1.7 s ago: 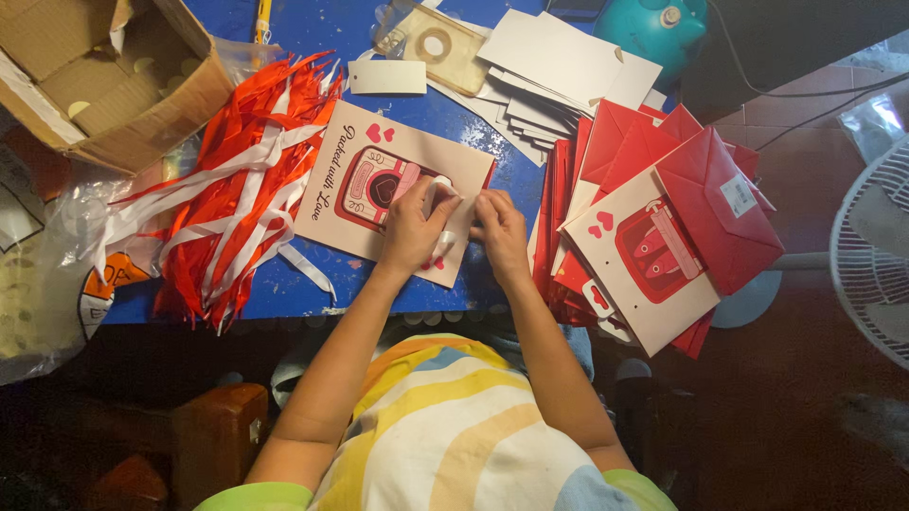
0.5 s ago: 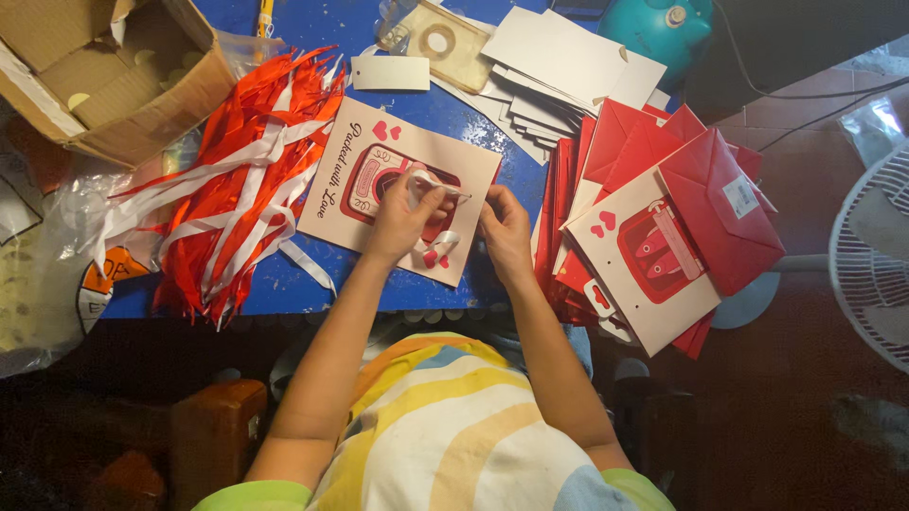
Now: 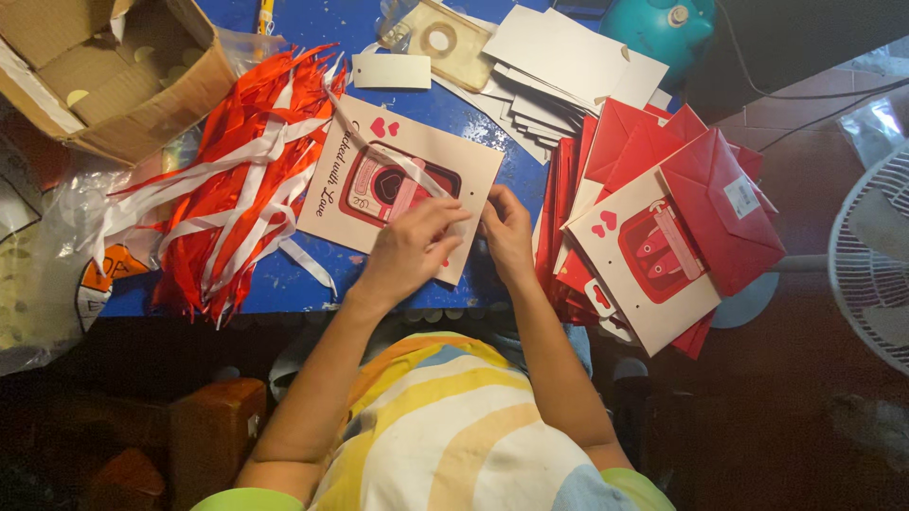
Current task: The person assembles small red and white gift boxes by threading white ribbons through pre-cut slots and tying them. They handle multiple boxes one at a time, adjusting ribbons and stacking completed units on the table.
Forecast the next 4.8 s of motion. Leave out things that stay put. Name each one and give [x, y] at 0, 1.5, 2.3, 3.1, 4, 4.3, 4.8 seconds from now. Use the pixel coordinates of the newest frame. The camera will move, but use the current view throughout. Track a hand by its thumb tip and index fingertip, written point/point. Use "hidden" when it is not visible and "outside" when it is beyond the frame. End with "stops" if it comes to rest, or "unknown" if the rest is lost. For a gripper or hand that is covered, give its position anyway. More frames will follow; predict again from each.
white ribbon: [405, 166] [404, 140] [400, 153] [402, 153] [415, 163] [417, 164] [422, 172]
left hand: [455, 237]/[460, 209] [455, 214]/[452, 204] [458, 223]/[452, 206] [466, 234]/[454, 199] [456, 227]/[457, 200] stops
right hand: [475, 187]/[467, 183] [457, 216]/[453, 210] [465, 225]/[463, 218] [454, 225]/[454, 217] [452, 225]/[462, 208] [453, 224]/[457, 216] [465, 222]/[472, 208]

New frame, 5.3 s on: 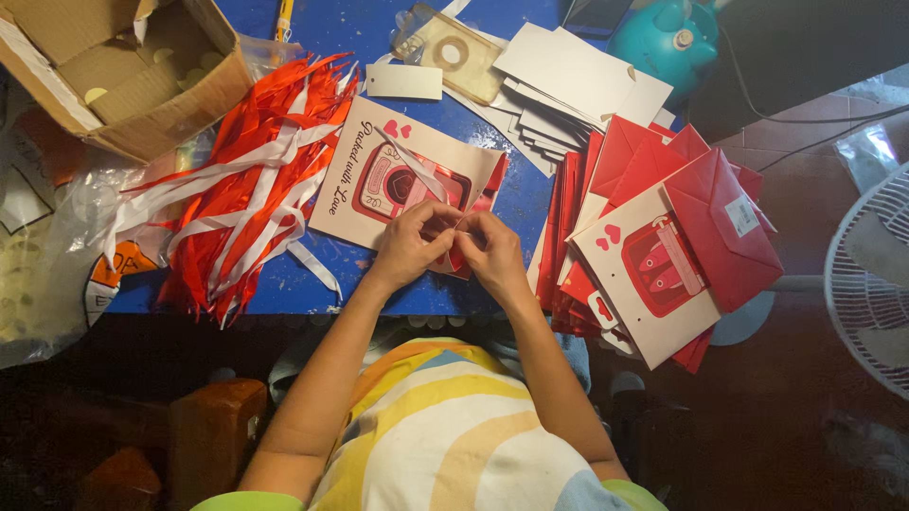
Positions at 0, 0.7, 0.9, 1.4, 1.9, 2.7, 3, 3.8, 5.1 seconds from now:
white ribbon: [432, 183] [433, 194] [430, 196] [432, 200] [478, 234] [488, 255] [481, 250] [484, 242] [490, 291]
right hand: [458, 231]/[462, 226] [456, 231]/[463, 225] [463, 233]/[467, 233] [459, 233]/[465, 229] [459, 235]/[468, 225] [467, 234]/[477, 230] [460, 234]/[467, 225] [469, 235]/[471, 221] [488, 238]/[470, 225]

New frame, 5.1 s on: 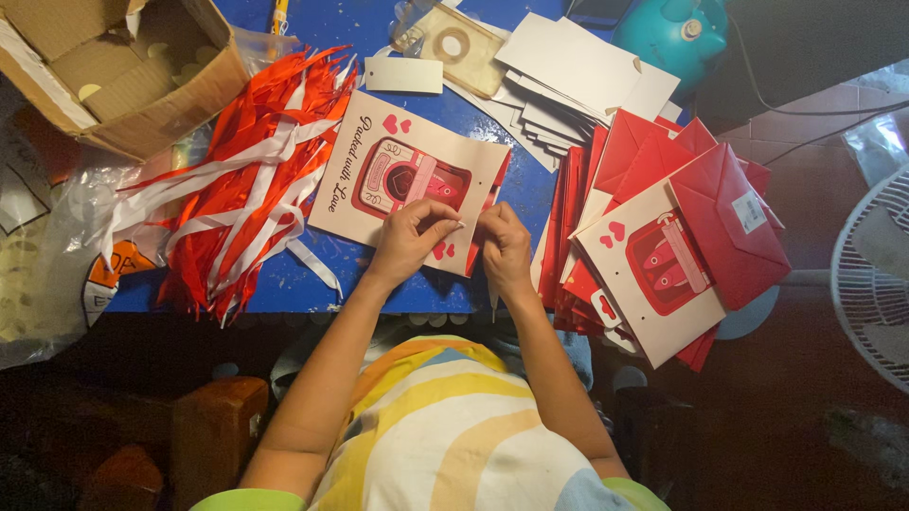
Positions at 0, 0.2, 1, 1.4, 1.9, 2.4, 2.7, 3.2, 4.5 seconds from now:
red and cream paper gift bag: [409, 185] [408, 184] [407, 184] [405, 181] [400, 182] [418, 179] [416, 181] [416, 181] [413, 209]
white ribbon: [491, 288] [491, 287] [492, 291] [493, 291] [493, 271] [510, 230] [498, 170] [281, 143] [292, 136]
left hand: [458, 222]/[458, 216] [453, 217]/[456, 213] [456, 226]/[457, 220] [445, 228]/[447, 221] [454, 223]/[449, 211] [463, 219]/[458, 204] [482, 247]/[488, 234] [239, 197]/[227, 185] [307, 189]/[323, 175]
right hand: [490, 235]/[471, 221] [484, 233]/[469, 221] [478, 232]/[465, 216] [475, 232]/[464, 217] [487, 211]/[477, 202] [529, 189]/[530, 176] [497, 184]/[491, 166] [348, 146]/[337, 101] [504, 224]/[493, 199]

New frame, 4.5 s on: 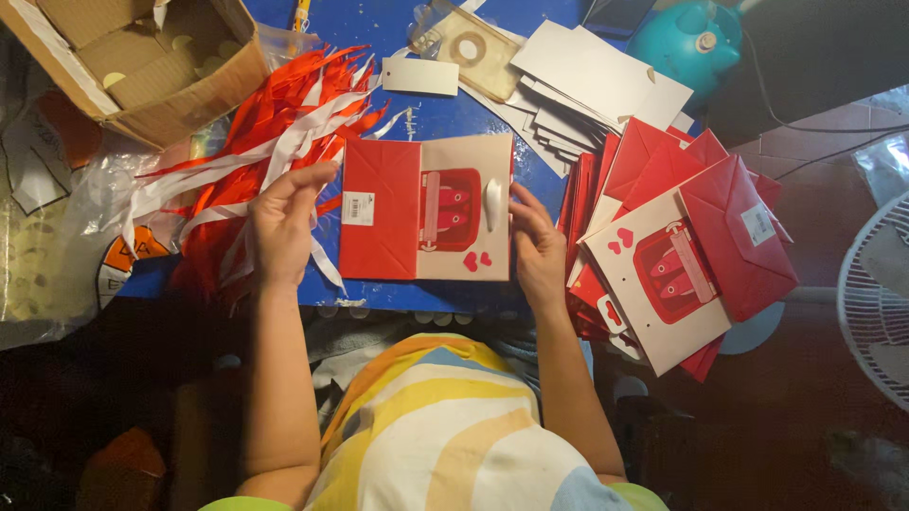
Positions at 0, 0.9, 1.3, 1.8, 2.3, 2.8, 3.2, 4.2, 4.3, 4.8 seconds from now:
red and cream paper gift bag: [425, 207] [411, 216] stops
white ribbon: [491, 203] [475, 231] [478, 232] [481, 229] [478, 238] [474, 242] [478, 250] [463, 264] [460, 268] [451, 266]
left hand: [321, 184]/[338, 171] [484, 209]/[475, 209] [486, 211]/[477, 212] [476, 210]/[470, 219] [493, 201]/[468, 227] [487, 215]/[474, 223] [495, 227]/[490, 243] [492, 222]/[483, 238] [486, 227]/[480, 242] [475, 193]/[463, 217]
right hand: [513, 226]/[503, 201] [495, 220]/[501, 198] [487, 211]/[490, 192] [492, 219]/[492, 195] [491, 227]/[505, 186] [488, 210]/[504, 182] [486, 205]/[494, 203] [485, 214]/[489, 205] stops

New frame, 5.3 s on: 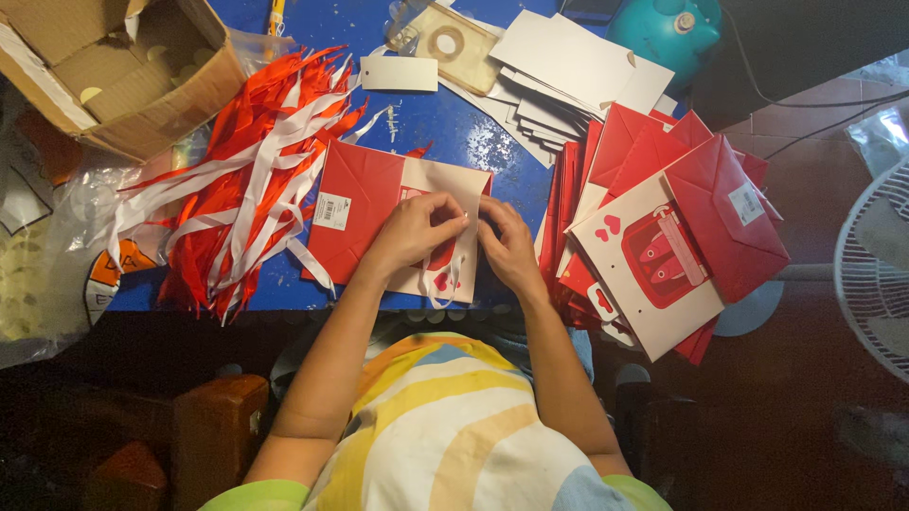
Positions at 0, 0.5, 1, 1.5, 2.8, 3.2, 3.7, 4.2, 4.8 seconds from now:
white ribbon: [440, 281] [437, 284] [438, 285] [431, 276] [432, 255] [434, 253] [441, 215] [444, 220] [428, 274]
left hand: [468, 220]/[459, 222] [467, 216]/[457, 219] [468, 216]/[457, 219] [467, 213]/[460, 216] [462, 210]/[460, 203] [459, 212]/[455, 210] [465, 221]/[459, 201] [465, 221]/[462, 200] [456, 203]/[456, 195]
right hand: [476, 220]/[470, 198] [469, 217]/[467, 199] [467, 210]/[465, 204] [465, 207]/[466, 201] [473, 209]/[482, 188] [473, 204]/[483, 188] [474, 204]/[485, 192] [467, 204]/[482, 192] [473, 197]/[485, 184]

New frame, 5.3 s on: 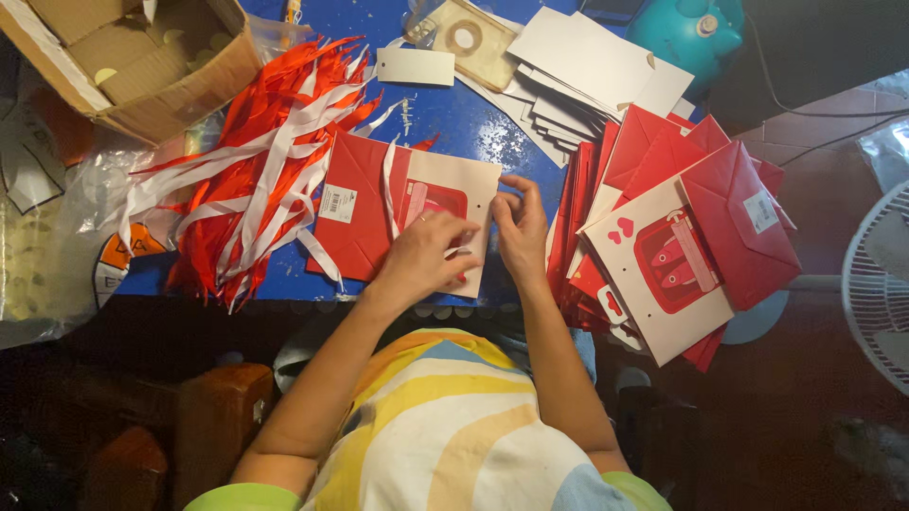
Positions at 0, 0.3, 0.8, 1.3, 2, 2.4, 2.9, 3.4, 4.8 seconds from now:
white ribbon: [391, 202] [385, 197] [383, 191] [386, 201] [376, 209] [380, 219] [380, 222] [377, 230] [496, 238]
left hand: [472, 251]/[470, 227] [469, 236]/[461, 230] [466, 232]/[463, 225] [475, 234]/[459, 225] [469, 227]/[457, 225] stops
right hand: [493, 191]/[499, 173] [502, 203]/[493, 189] [475, 248]/[467, 224] [474, 238]/[472, 227] [467, 243]/[473, 230] [485, 225]/[486, 224] [469, 236]/[476, 229] stops

